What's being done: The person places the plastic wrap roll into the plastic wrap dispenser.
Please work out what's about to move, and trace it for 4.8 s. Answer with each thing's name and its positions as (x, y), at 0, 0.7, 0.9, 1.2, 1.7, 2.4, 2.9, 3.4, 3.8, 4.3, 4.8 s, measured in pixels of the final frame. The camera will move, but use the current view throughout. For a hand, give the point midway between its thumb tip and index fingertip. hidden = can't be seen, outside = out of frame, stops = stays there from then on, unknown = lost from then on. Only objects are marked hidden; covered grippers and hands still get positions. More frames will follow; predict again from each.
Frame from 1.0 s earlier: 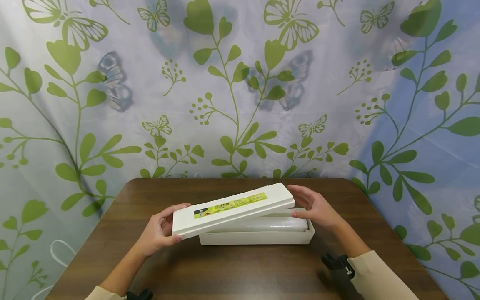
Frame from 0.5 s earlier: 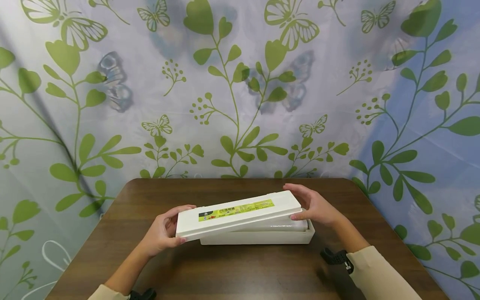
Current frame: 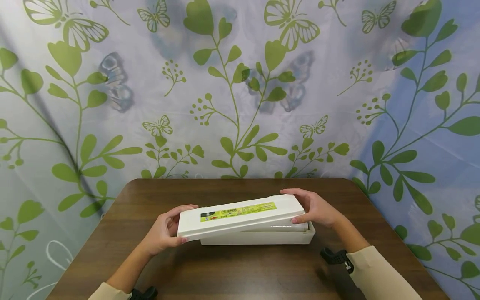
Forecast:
white dispenser lid with green label: (241, 215) (245, 215) (246, 215) (249, 216) (255, 217) (260, 218) stops
left hand: (194, 224) (198, 221) (200, 220) (202, 219) (208, 219) (215, 221) stops
right hand: (290, 207) (295, 208) (296, 210) (300, 212) (303, 215) (308, 218) stops

